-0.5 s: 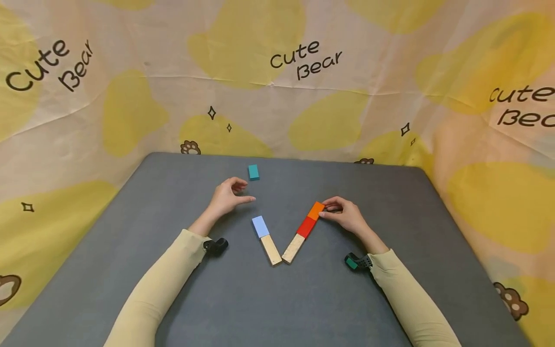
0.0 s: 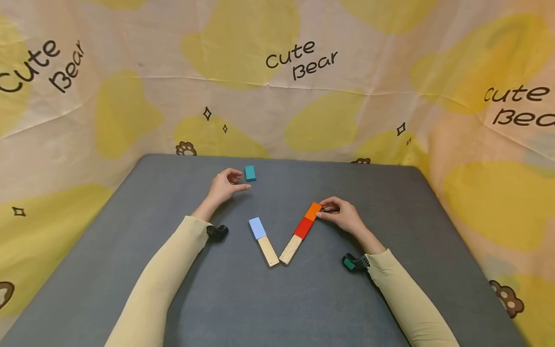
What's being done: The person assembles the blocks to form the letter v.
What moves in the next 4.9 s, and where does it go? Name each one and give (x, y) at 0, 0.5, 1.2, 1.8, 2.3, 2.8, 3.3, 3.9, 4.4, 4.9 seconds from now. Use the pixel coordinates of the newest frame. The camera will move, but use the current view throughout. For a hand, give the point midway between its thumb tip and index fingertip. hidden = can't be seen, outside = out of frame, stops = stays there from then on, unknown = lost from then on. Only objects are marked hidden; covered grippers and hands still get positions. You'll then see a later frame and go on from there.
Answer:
teal rectangular block: (250, 173) (250, 173) (251, 173) (251, 173) (251, 174) (246, 175) (244, 178) (244, 179) (244, 183) (243, 185)

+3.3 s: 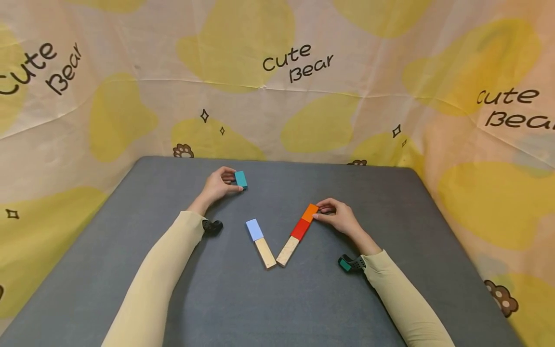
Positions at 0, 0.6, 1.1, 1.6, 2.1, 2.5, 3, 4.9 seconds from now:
teal rectangular block: (241, 179) (242, 181) (241, 185) (241, 187) (242, 191) (242, 195) (243, 198) (246, 208)
left hand: (235, 180) (237, 182) (236, 185) (237, 189) (237, 193) (237, 196) (238, 199) (242, 210)

